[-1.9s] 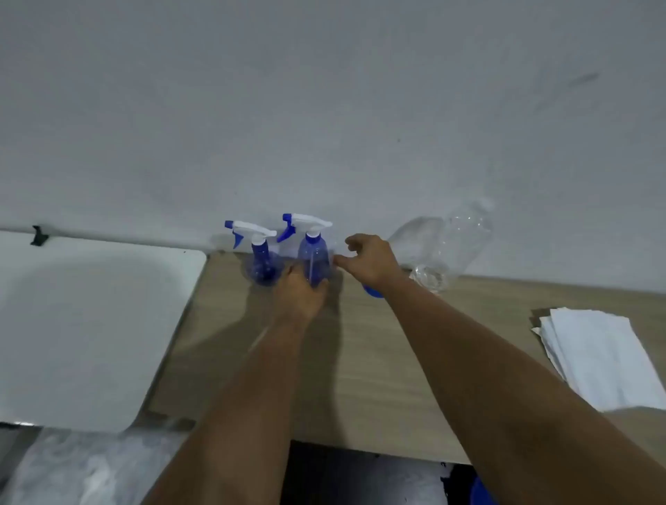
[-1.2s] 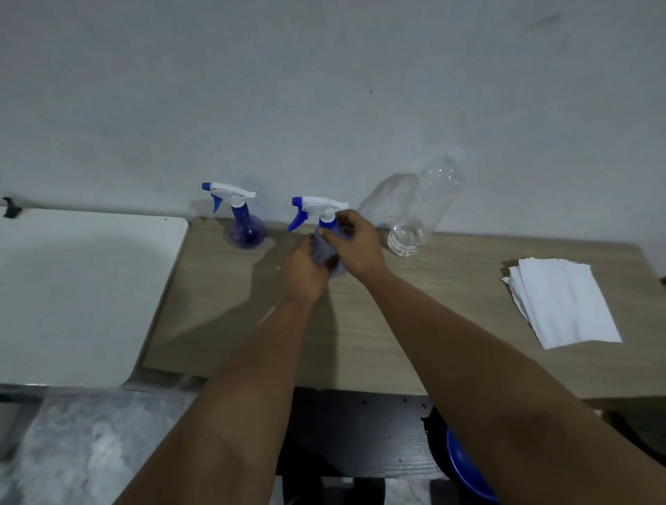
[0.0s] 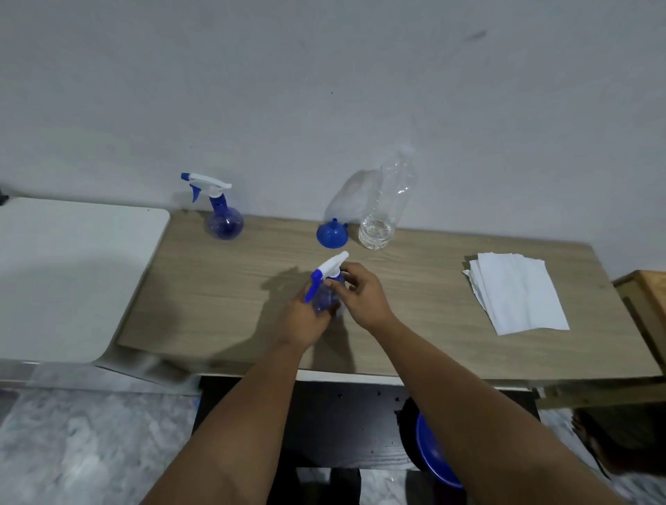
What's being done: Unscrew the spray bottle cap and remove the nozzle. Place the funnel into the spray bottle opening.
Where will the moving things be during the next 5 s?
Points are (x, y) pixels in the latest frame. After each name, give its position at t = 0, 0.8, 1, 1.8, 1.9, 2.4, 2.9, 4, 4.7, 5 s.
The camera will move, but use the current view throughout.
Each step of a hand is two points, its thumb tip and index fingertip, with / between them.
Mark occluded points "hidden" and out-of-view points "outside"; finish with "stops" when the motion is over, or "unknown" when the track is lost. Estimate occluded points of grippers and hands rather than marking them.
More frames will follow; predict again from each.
translucent blue spray bottle body: (327, 298) (329, 303) (327, 304) (325, 299) (326, 296) (326, 295) (322, 298) (304, 280) (311, 299) (312, 306)
white and blue spray nozzle: (330, 269) (334, 274) (331, 277) (337, 267) (342, 253) (374, 216) (355, 295) (347, 299) stops
blue plastic funnel: (333, 234) (333, 234) (333, 234) (333, 234) (333, 234) (333, 234) (333, 234) (325, 245) (332, 238) (322, 253)
left hand: (328, 308)/(324, 292) (333, 313)/(329, 292) (330, 317)/(328, 294) (332, 310)/(324, 286) (331, 310)/(322, 284) (334, 311)/(321, 284) (328, 311)/(317, 283) (315, 290)/(303, 269) (315, 311)/(307, 297) (320, 323)/(308, 300)
right hand: (328, 282)/(331, 269) (326, 290)/(332, 274) (326, 292)/(333, 267) (332, 282)/(332, 268) (335, 269)/(335, 259) (374, 234)/(373, 231) (363, 309)/(364, 297) (324, 250)/(336, 232) (322, 241)/(340, 219) (313, 261)/(324, 227)

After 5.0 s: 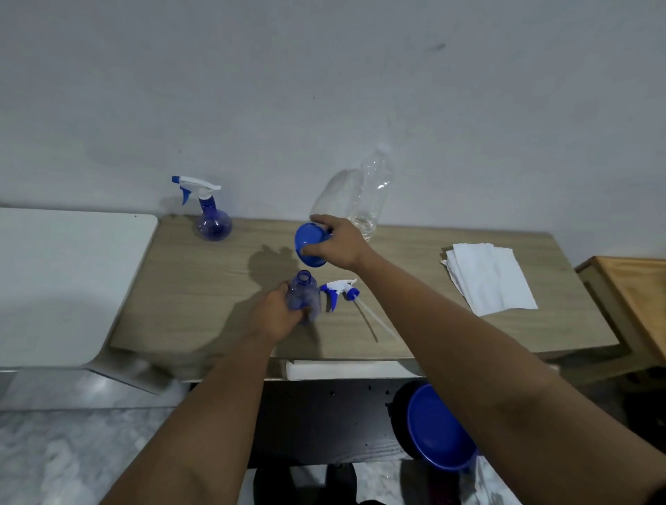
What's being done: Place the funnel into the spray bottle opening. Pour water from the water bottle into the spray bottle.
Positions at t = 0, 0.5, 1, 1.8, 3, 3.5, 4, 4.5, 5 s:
translucent blue spray bottle body: (304, 295) (303, 302) (302, 305) (299, 304) (303, 278) stops
blue plastic funnel: (311, 245) (307, 253) (296, 255) (299, 268) (304, 241) stops
clear plastic water bottle: (371, 194) (371, 194) (371, 194) (371, 194) (368, 198) (370, 201) (371, 194) (395, 242) (393, 259)
small white bottle cap: (383, 148) (383, 148) (383, 148) (383, 148) (383, 149) (387, 148) (393, 149) (427, 185) (425, 215)
left hand: (313, 310)/(300, 290) (310, 313)/(301, 296) (313, 314)/(298, 293) (308, 311)/(300, 299) (309, 287)/(283, 276) (383, 230)/(359, 210) (391, 195)/(364, 179) (429, 237)/(389, 216) (426, 265)/(391, 240)
right hand: (304, 250)/(312, 220) (297, 263)/(318, 236) (293, 277)/(314, 262) (296, 292)/(311, 272) (372, 153)/(379, 143) (379, 153)/(387, 141) (384, 154)/(392, 142) (413, 191)/(421, 183) (411, 219)/(418, 209)

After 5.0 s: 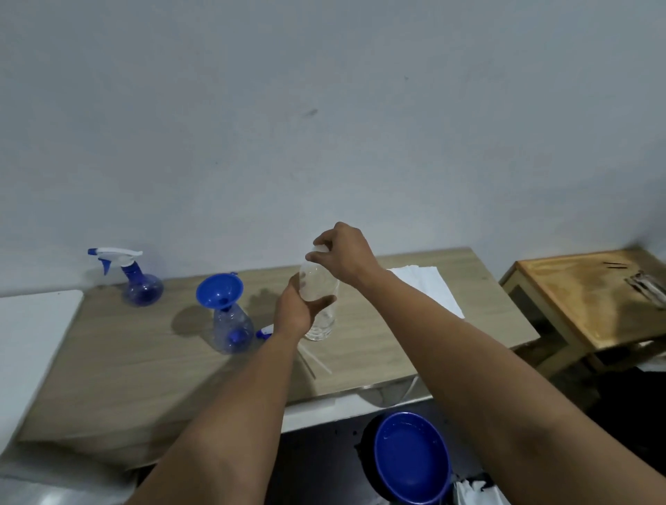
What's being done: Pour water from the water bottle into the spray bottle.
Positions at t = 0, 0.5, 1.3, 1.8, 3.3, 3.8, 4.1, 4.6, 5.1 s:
clear plastic water bottle: (318, 294) (319, 286) (323, 280) (322, 278) (321, 280) (302, 260) (275, 267) (281, 286) (288, 279)
small white bottle cap: (319, 250) (321, 241) (323, 229) (352, 311) (350, 339) stops
left hand: (337, 295)/(307, 277) (337, 289)/(308, 270) (340, 285)/(313, 266) (336, 287)/(314, 265) (251, 343)/(223, 339) (244, 325)/(233, 311) (238, 327)/(224, 310) (238, 323)/(223, 311) (241, 321)/(226, 308)
right hand: (309, 255)/(318, 245) (316, 249)/(320, 244) (317, 232)/(319, 226) (344, 311)/(357, 312) (301, 278)/(341, 251) (288, 258)/(314, 231) (258, 273)/(265, 230) (269, 299)/(261, 260) (275, 296)/(265, 256)

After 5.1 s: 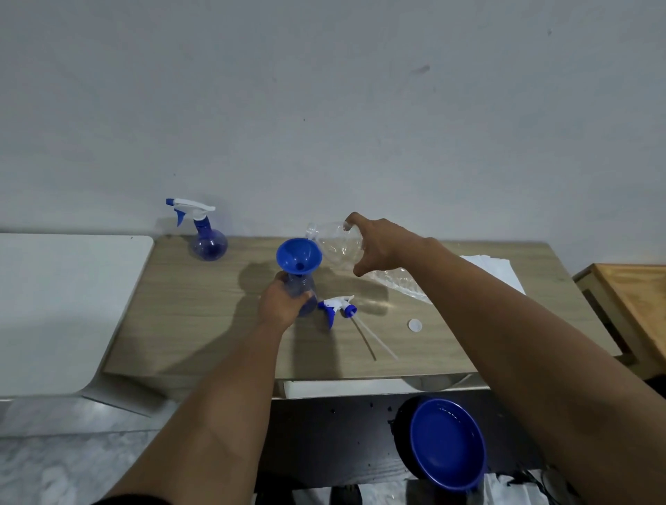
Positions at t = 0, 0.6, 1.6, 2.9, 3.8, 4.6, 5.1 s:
clear plastic water bottle: (373, 258) (383, 253) (392, 254) (391, 255) (391, 254) (377, 261) (392, 246)
left hand: (310, 293)/(295, 277) (310, 292)/(296, 278) (311, 291)/(301, 281) (305, 280)/(302, 283) (302, 278)/(301, 282) (309, 291)/(300, 282) (307, 294)/(301, 282)
right hand: (355, 274)/(347, 229) (364, 268)/(349, 225) (365, 271)/(347, 228) (365, 273)/(346, 231) (366, 273)/(347, 231) (360, 275)/(346, 233) (376, 241)/(397, 209)

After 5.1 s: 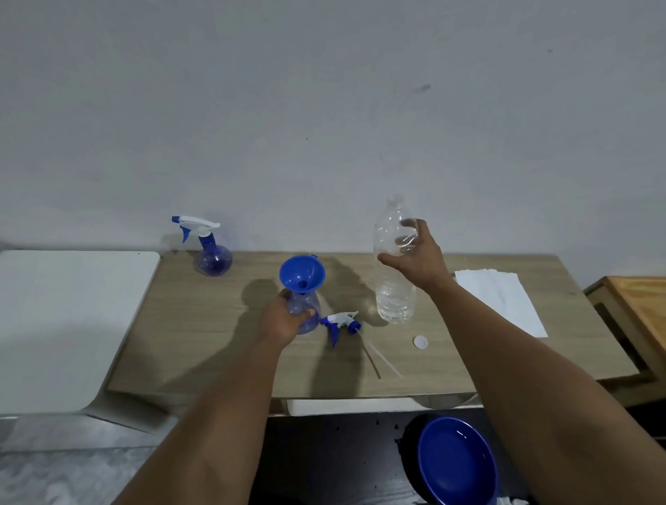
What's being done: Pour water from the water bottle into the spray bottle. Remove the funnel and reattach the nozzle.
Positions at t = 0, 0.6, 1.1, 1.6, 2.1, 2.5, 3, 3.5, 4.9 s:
translucent blue spray bottle body: (304, 310) (304, 313) (304, 314) (303, 316) (302, 316) (298, 313) (292, 307) (292, 307) (301, 324)
white and blue spray nozzle: (340, 321) (340, 321) (340, 321) (340, 321) (340, 321) (340, 321) (340, 321) (340, 321) (295, 212)
blue plastic funnel: (302, 275) (302, 275) (302, 275) (299, 280) (308, 276) (320, 247) (315, 269) (320, 284) (319, 298)
left hand: (310, 310)/(304, 298) (312, 314)/(302, 300) (311, 320)/(305, 303) (312, 314)/(295, 299) (310, 316)/(297, 297) (299, 315)/(298, 306) (302, 316)/(290, 291) (299, 315)/(290, 290) (296, 316)/(301, 324)
right hand: (378, 257)/(400, 225) (366, 274)/(405, 243) (364, 292)/(366, 298) (283, 300)/(294, 270) (288, 291)/(301, 262) (304, 251)/(326, 226) (301, 282)/(321, 266) (310, 300)/(327, 290) (296, 230)/(306, 224)

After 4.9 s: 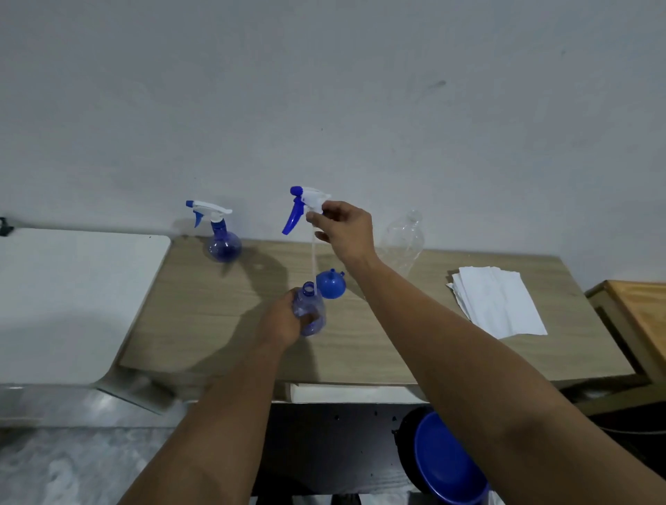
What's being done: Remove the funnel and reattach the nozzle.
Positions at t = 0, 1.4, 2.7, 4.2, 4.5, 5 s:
white and blue spray nozzle: (310, 200) (308, 278) (316, 275) (309, 273) stops
left hand: (305, 302)/(309, 310) (315, 314)/(304, 303) (311, 318)/(309, 301) stops
right hand: (310, 217)/(319, 212) (306, 296)/(310, 284) (301, 294)/(317, 287) (298, 297)/(307, 275) (297, 296)/(312, 283) (302, 298)/(310, 289)

